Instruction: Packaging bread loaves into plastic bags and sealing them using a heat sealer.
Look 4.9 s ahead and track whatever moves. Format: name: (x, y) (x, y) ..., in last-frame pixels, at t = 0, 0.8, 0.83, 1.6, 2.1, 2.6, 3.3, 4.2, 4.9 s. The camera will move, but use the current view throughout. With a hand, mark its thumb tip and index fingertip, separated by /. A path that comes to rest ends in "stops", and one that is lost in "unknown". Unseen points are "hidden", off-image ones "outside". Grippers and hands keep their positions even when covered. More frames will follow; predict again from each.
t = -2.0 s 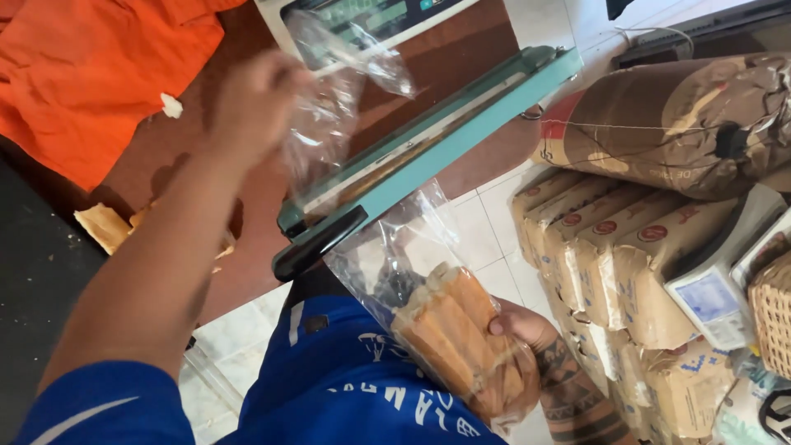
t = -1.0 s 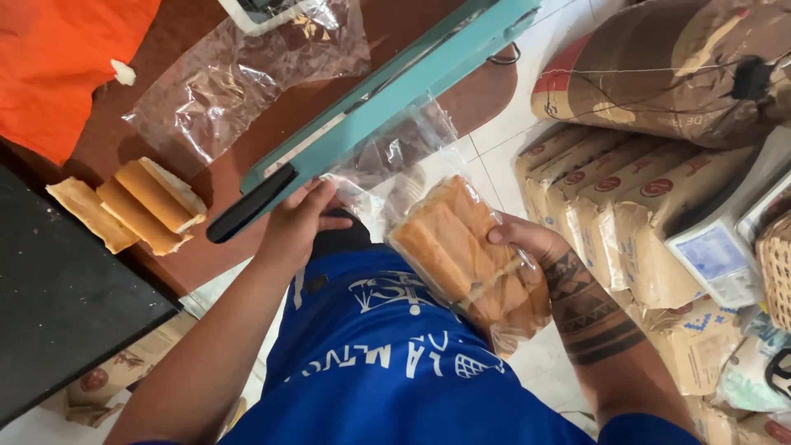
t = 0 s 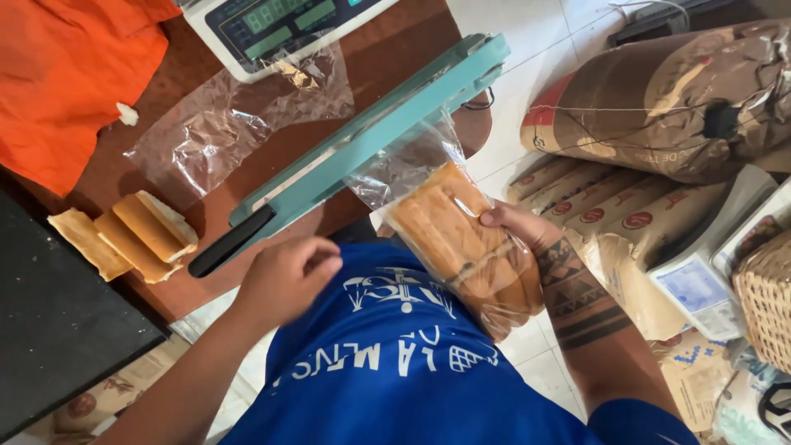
teal heat sealer: (368, 142) (372, 142) (372, 141) (372, 139) (375, 136) (373, 134) (375, 134) (347, 148) (347, 148)
bagged bread rolls: (480, 260) (477, 257) (476, 257) (478, 256) (479, 257) (480, 254) (478, 251) (483, 258) (487, 285)
bagged bread rolls: (439, 216) (437, 213) (437, 210) (439, 209) (439, 209) (439, 208) (439, 206) (439, 209) (448, 238)
left hand: (340, 261)/(335, 251) (244, 203)/(238, 192) (246, 202)/(239, 191) (251, 200)/(249, 189) (251, 193)/(249, 177) (253, 193)/(249, 179) (256, 194)/(248, 186) (192, 209)/(210, 182) (278, 260)/(287, 262)
right hand: (478, 221)/(458, 201) (478, 219)/(457, 201) (478, 218)/(457, 200) (471, 214)/(450, 194) (471, 213)/(451, 194) (469, 213)/(447, 191) (471, 214)/(450, 191) (470, 218)/(448, 197) (482, 249)/(454, 227)

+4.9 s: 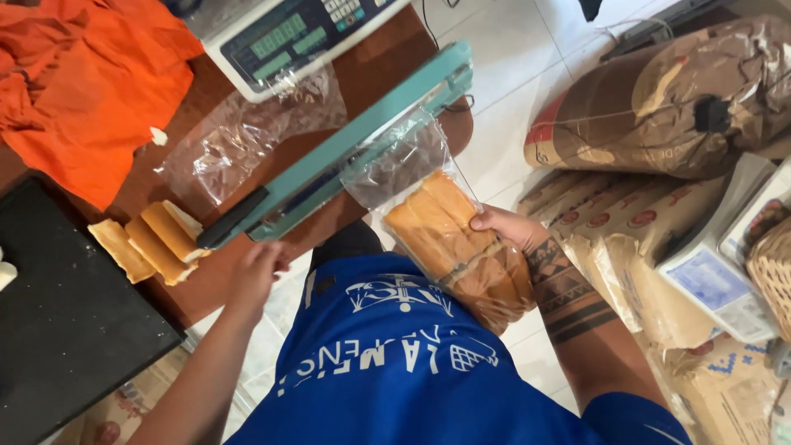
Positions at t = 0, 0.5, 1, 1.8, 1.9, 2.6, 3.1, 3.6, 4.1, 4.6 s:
bagged bread rolls: (475, 263) (499, 307) (499, 324) (435, 371) (431, 376) (409, 403) (399, 393) (349, 349) (323, 258) (329, 231)
bagged bread rolls: (434, 220) (467, 261) (469, 276) (394, 316) (386, 318) (359, 314) (351, 293) (263, 263) (218, 171) (255, 135)
left hand: (277, 246)/(286, 251) (382, 175)/(381, 178) (375, 197)/(384, 195) (366, 293)/(382, 282) (362, 304)/(367, 282) (344, 326)/(334, 288) (332, 314)/(328, 283) (251, 280)/(247, 259) (211, 183)/(202, 179) (247, 143)/(228, 124)
right hand: (464, 226)/(441, 212) (494, 276)/(463, 252) (500, 293)/(471, 273) (415, 319)/(406, 312) (412, 320)/(406, 318) (400, 344)/(395, 330) (412, 324)/(402, 318) (356, 328)/(351, 300) (323, 237)/(311, 218) (324, 212)/(324, 196)

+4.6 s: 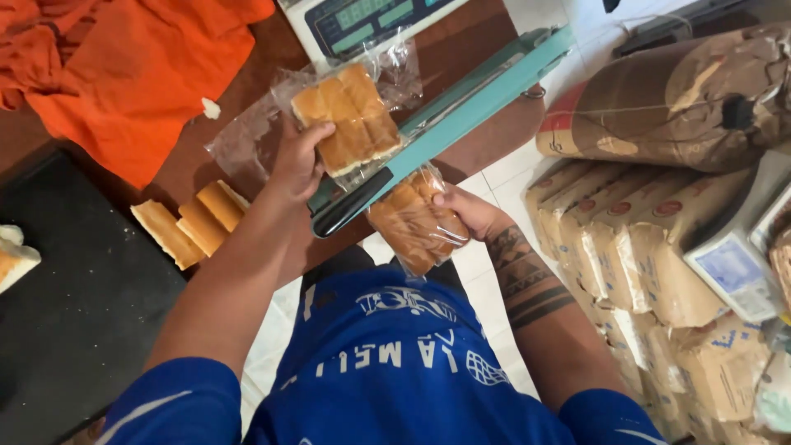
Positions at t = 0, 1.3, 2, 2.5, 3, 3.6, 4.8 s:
teal heat sealer: (447, 126) (447, 126) (457, 114) (460, 116) (460, 108) stops
bagged bread rolls: (418, 220) (408, 220) (406, 217) (408, 216) (405, 213) stops
left hand: (334, 126)/(309, 104) (293, 121)/(271, 118) (368, 199)/(347, 169) (370, 200)/(342, 172) (364, 198)/(342, 178) (362, 194)/(349, 174) (365, 195)/(351, 174)
right hand: (423, 201)/(409, 184) (430, 225)/(437, 197) (432, 219)/(438, 195) (432, 217)/(439, 194) (425, 211)/(436, 193) (424, 209)/(432, 192) (393, 204)/(402, 175)

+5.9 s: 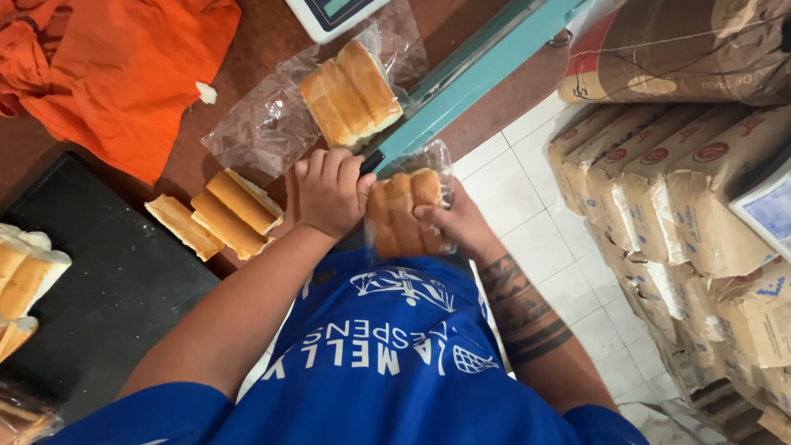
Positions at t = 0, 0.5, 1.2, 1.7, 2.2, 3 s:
teal heat sealer: (470, 82) (458, 91) (452, 100) stops
bagged bread rolls: (408, 214) (423, 251) (495, 237) (603, 143) outside outside
bagged bread rolls: (350, 95) (350, 95) (345, 101) (347, 104) (344, 105) outside
left hand: (375, 182)/(360, 158) (375, 179)/(363, 155) (311, 124)/(308, 137) (330, 106)/(329, 101) (325, 112)/(320, 94) outside
right hand: (411, 211)/(425, 176) (425, 270)/(461, 224) (509, 238)/(532, 212) (649, 161)/(596, 120) outside outside

